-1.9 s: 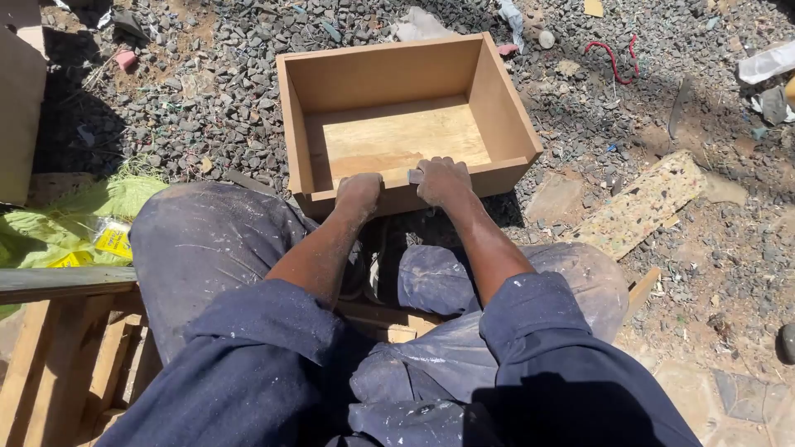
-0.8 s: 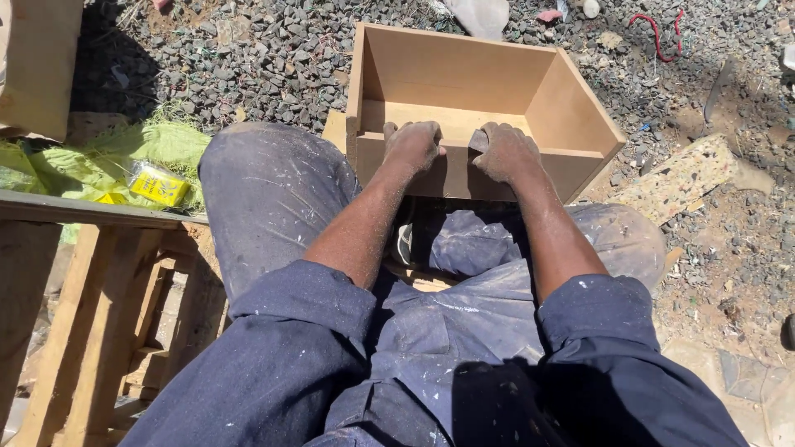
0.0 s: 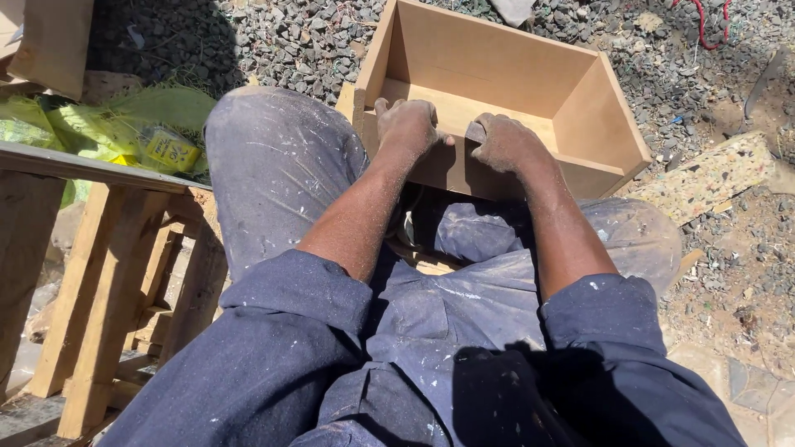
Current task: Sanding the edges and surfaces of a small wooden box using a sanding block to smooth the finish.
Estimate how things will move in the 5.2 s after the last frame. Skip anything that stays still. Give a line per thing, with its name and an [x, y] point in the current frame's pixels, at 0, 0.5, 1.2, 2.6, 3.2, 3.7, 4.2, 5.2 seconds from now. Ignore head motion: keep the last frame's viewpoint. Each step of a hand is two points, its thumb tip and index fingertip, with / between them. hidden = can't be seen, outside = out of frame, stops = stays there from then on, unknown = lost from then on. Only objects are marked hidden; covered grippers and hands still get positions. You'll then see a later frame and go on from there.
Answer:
open wooden box: [494, 102] [490, 102] [516, 106] [521, 117] [526, 104] [530, 106] [525, 115] [529, 120]
folded gray sandpaper: [478, 130] [483, 132] [481, 111] [509, 94] [503, 113] [499, 121] [442, 123] [441, 133]
left hand: [438, 131]/[436, 135] [421, 144]/[424, 143] [450, 131]/[437, 119] [414, 60]/[395, 40] [396, 56]/[393, 34] [404, 61]/[394, 40] [397, 67]/[398, 48] [399, 63]/[411, 72]
right hand: [483, 155]/[480, 130] [469, 158]/[482, 120] [453, 138]/[495, 101] [504, 104]/[523, 83] [524, 133]/[508, 105] [521, 140]/[487, 104] [410, 139]/[404, 121] [422, 133]/[418, 128]

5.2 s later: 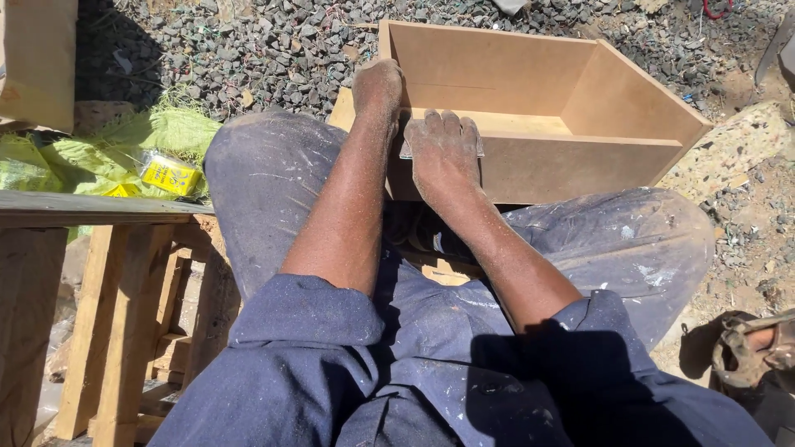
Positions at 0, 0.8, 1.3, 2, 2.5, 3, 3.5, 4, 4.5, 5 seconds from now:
open wooden box: [532, 117] [523, 121] [517, 119] [519, 120] [519, 123] [520, 122] [518, 121] stops
folded gray sandpaper: [442, 144] [449, 145] [452, 129] [451, 136] [454, 141] [456, 141] [458, 131] [468, 129] [461, 130] [454, 131]
left hand: [390, 73]/[404, 80] [377, 70]/[385, 80] [376, 75]/[389, 60] [376, 78]/[393, 68] [373, 79]/[392, 64] [375, 78]/[396, 66] [375, 75]/[397, 63] [375, 80]/[399, 73] [374, 82]/[398, 76] [374, 75]/[398, 64]
right hand: [422, 146]/[418, 141] [407, 152]/[411, 129] [410, 136]/[414, 129] [408, 147]/[414, 139] [409, 150]/[415, 136] [404, 145]/[409, 145] [413, 145]/[415, 135] [411, 151]/[417, 154] [412, 158]/[417, 150] [416, 157]/[416, 119]

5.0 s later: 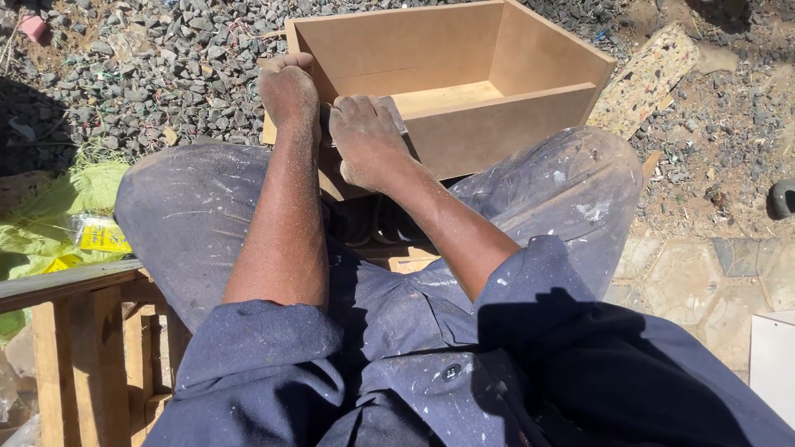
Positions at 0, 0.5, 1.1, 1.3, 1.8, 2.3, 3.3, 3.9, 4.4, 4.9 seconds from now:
open wooden box: [440, 94] [439, 93] [440, 90] [440, 91] [445, 95] [443, 97] [451, 81] [449, 76] stops
folded gray sandpaper: [383, 117] [430, 116] [394, 123] [394, 125] [398, 128] [443, 119] [383, 147] [410, 123] [425, 123] [415, 114]
left hand: [291, 79]/[312, 63] [291, 84]/[312, 64] [293, 86]/[310, 67] [295, 90]/[311, 69] [294, 89]/[310, 70] [296, 92]/[314, 69] [318, 90]/[315, 74] [313, 84]/[318, 75] [310, 84]/[317, 80] [303, 85]/[312, 80]
right hand: [353, 151]/[342, 114] [386, 141]/[369, 110] [345, 139]/[347, 146] [341, 144]/[344, 149] [351, 142]/[349, 141] [456, 119]/[437, 119] [389, 175]/[375, 129] [421, 156]/[420, 91] [437, 156]/[436, 92] [437, 122]/[430, 108]

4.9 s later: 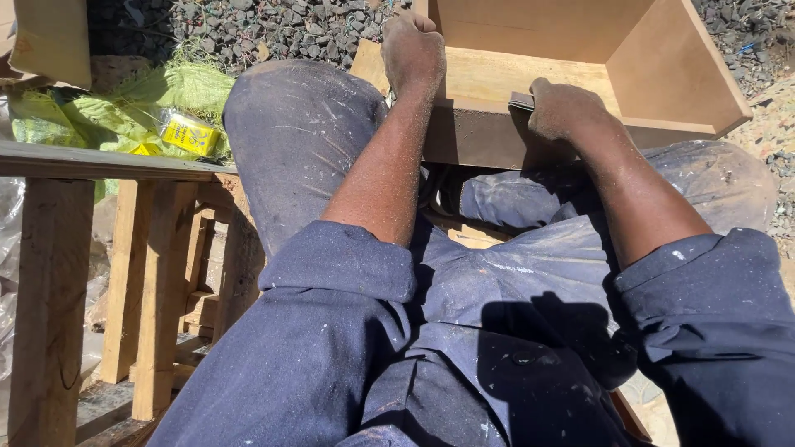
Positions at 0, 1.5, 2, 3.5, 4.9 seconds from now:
open wooden box: [571, 70] [575, 64] [565, 69] [542, 62] [541, 60]
folded gray sandpaper: [524, 102] [458, 113] [517, 105] [539, 61] [595, 68]
left hand: [421, 43]/[433, 40] [423, 39]/[433, 35] [462, 51]/[468, 39] [498, 82]/[481, 72] [507, 45]/[479, 63]
right hand: [547, 116]/[541, 100] [486, 146]/[454, 92] [520, 139]/[508, 105] [560, 80]/[548, 58] [575, 104]/[589, 73]

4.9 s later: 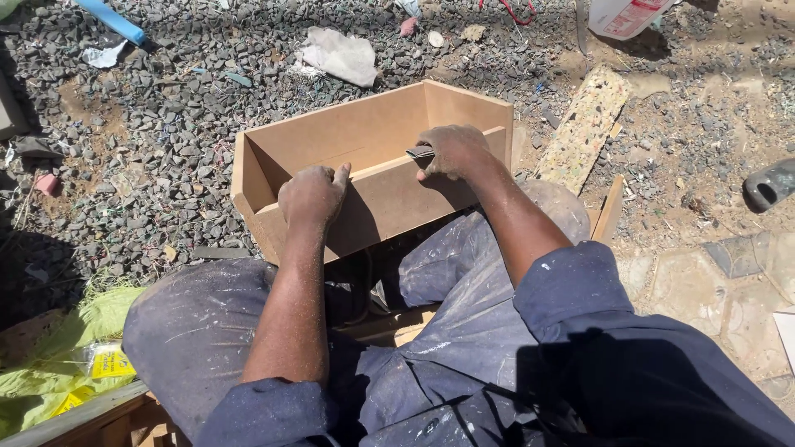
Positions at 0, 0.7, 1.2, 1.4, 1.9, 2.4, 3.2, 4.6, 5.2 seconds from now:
open wooden box: [378, 166] [358, 177] [362, 175] [361, 176] [359, 178] [358, 177] [350, 182] [356, 183] [357, 181]
folded gray sandpaper: [422, 153] [401, 164] [333, 175] [362, 169] [388, 164] [415, 161] [437, 159] [422, 172] [422, 171]
left hand: [344, 171]/[334, 189] [345, 184]/[332, 187] [337, 186]/[320, 171] [350, 188]/[314, 166] [360, 188]/[324, 183] [347, 186]/[325, 191] [393, 194]/[352, 187] stops
right hand: [422, 184]/[422, 157] [416, 171]/[405, 164] [359, 187]/[341, 174] [387, 193]/[363, 171] [411, 194]/[392, 167] [442, 177]/[425, 156] [461, 156]/[456, 162] [442, 173]/[439, 175] [449, 175]/[437, 164]

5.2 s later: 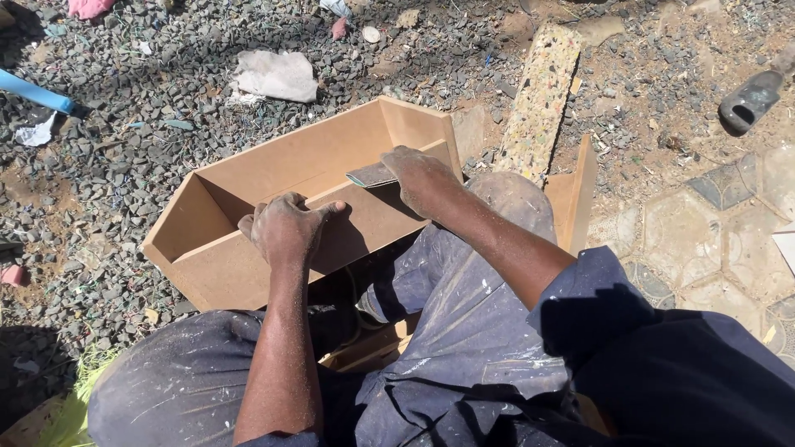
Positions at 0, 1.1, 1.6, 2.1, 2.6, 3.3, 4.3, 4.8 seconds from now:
folded gray sandpaper: [373, 175] [411, 153] [418, 155] [415, 151] [421, 155] [416, 150] [395, 169] [395, 167]
left hand: [344, 208]/[310, 208] [370, 203]/[333, 203] [373, 203]/[336, 201] [373, 204]/[339, 201] stops
right hand: [400, 173]/[387, 165] [443, 175]/[430, 156] [450, 159]/[445, 155] [445, 153]/[441, 154] [447, 156]/[446, 157] [446, 153]/[445, 151] [423, 175]/[424, 180] [419, 169]/[423, 176]

